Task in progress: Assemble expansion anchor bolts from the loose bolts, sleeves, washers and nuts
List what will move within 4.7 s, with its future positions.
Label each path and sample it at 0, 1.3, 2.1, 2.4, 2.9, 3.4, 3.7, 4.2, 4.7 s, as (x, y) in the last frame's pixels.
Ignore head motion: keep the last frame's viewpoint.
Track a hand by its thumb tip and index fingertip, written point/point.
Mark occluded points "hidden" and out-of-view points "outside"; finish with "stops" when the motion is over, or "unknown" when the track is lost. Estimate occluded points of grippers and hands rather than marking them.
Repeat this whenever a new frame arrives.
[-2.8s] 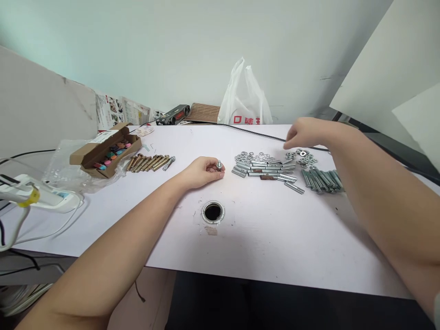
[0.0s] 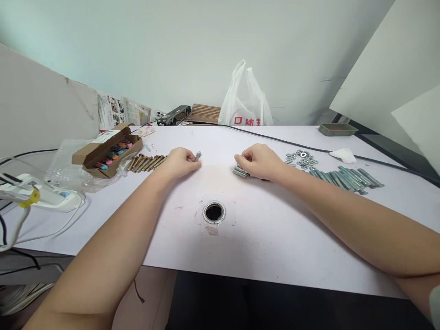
silver anchor bolt with sleeve: (197, 158) (175, 164) stops
silver threaded bolt: hidden hidden hidden (272, 173) (221, 174) (225, 174) (223, 167) (224, 172) (225, 173)
silver metal sleeve: hidden hidden hidden hidden (235, 164) (229, 155) (226, 160) (223, 166) (225, 169)
left hand: (203, 167)/(194, 168) (212, 163)/(210, 167) (217, 167)/(213, 171) (227, 172)/(223, 175) (229, 168)/(225, 175) (231, 174)/(222, 179) (230, 174)/(221, 180) (230, 179)/(226, 179) (229, 183)/(226, 180)
right hand: (236, 158)/(251, 170) (299, 151)/(308, 153) (303, 182)/(315, 183) (263, 172)/(269, 178) (234, 165)/(230, 161) (222, 156)/(224, 155) (219, 162)/(218, 159) (261, 156)/(264, 157) (259, 159)/(261, 160)

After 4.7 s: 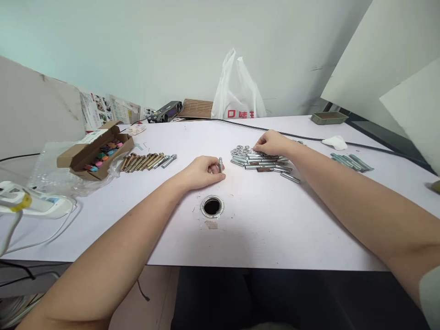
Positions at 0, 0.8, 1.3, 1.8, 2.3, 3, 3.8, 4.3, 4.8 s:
small silver washer: hidden hidden hidden hidden hidden (225, 153) (220, 160) stops
right hand: (255, 151)/(257, 152) (245, 151)/(246, 152) (243, 152)/(245, 150) (243, 151)/(246, 152) (243, 152)/(246, 153) (224, 152)/(227, 154) (218, 156)/(221, 161) (280, 146)/(287, 143) unknown

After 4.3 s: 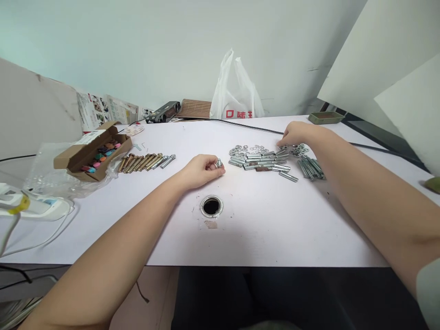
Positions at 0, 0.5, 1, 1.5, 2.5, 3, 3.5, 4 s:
silver threaded bolt: (219, 165) (219, 165) (217, 165) (218, 163) (217, 164) (216, 165) (216, 164) (182, 161)
silver metal sleeve: (219, 165) (218, 165) hidden hidden hidden hidden hidden (183, 163)
silver hex nut: hidden hidden (215, 160) (220, 160) (218, 161) (217, 163) (216, 162) (182, 155)
left hand: (227, 172)/(222, 173) (226, 172)/(221, 173) (227, 172)/(218, 175) (227, 172)/(220, 174) (226, 172)/(215, 174) (226, 173)/(220, 173) (227, 172)/(219, 174) (192, 165)/(177, 167)

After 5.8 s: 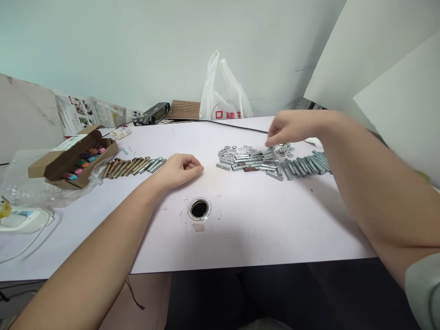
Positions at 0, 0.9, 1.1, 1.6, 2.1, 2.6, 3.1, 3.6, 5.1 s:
silver metal sleeve: (223, 167) (220, 168) (217, 160) (201, 161) (203, 158) (204, 162) stops
left hand: (206, 170)/(202, 170) (213, 169)/(207, 168) (213, 170)/(207, 169) (211, 171)/(204, 171) (213, 171)/(205, 171) (212, 173)/(209, 170) stops
right hand: (264, 144)/(274, 140) (221, 172)/(227, 169) (221, 166)/(223, 165) (204, 158)/(202, 160) (202, 164)/(203, 165) (235, 141)/(238, 144) (235, 153)/(237, 153) (233, 152)/(234, 150) (204, 160)/(205, 159)

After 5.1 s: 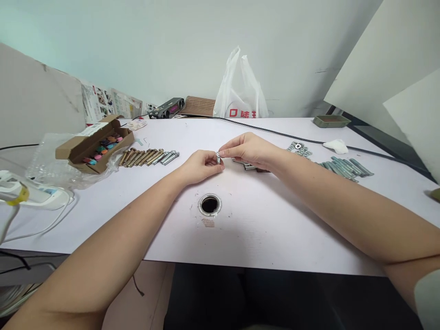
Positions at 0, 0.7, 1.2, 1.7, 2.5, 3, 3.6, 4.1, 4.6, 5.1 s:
right hand: (219, 156)/(219, 155) (219, 157)/(215, 159) (221, 154)/(216, 159) (279, 147)/(288, 143) (285, 148)/(298, 149) (273, 147)/(281, 145) (221, 161)/(214, 160) (221, 160)/(233, 169) (231, 141)/(229, 164) (229, 152)/(236, 177)

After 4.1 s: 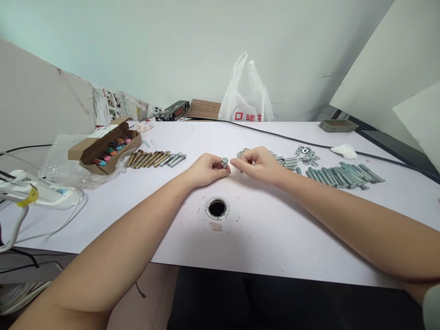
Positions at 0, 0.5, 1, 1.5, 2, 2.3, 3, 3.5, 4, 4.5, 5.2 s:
silver threaded bolt: (225, 164) (224, 164) (223, 164) (184, 155) hidden hidden hidden hidden (188, 161) stops
silver hex nut: (225, 160) (224, 161) (223, 162) (185, 154) hidden hidden hidden hidden hidden hidden hidden
silver metal sleeve: hidden hidden hidden hidden hidden (300, 191) (297, 257) (304, 230) (258, 188) (240, 168) (243, 165)
silver threaded bolt: hidden hidden hidden hidden hidden hidden hidden (315, 174) (315, 174) (308, 178) (253, 182)
left hand: (233, 173)/(227, 175) (232, 173)/(228, 174) (231, 174)/(229, 174) (190, 162)/(179, 166) (191, 158)/(186, 159) (202, 155)/(198, 158) (211, 159)/(206, 162) (214, 160)/(209, 164) (262, 190)/(258, 198) (247, 166)/(240, 170) (244, 158)/(244, 161)
right hand: (229, 163)/(241, 173) (240, 145)/(237, 167) (238, 156)/(244, 181) (279, 148)/(289, 150) (283, 172)/(281, 166) (281, 169)/(287, 166) (314, 259)/(322, 256) (325, 228)/(319, 233) (258, 180)/(267, 197) (296, 176)/(317, 183) (254, 194)/(259, 200)

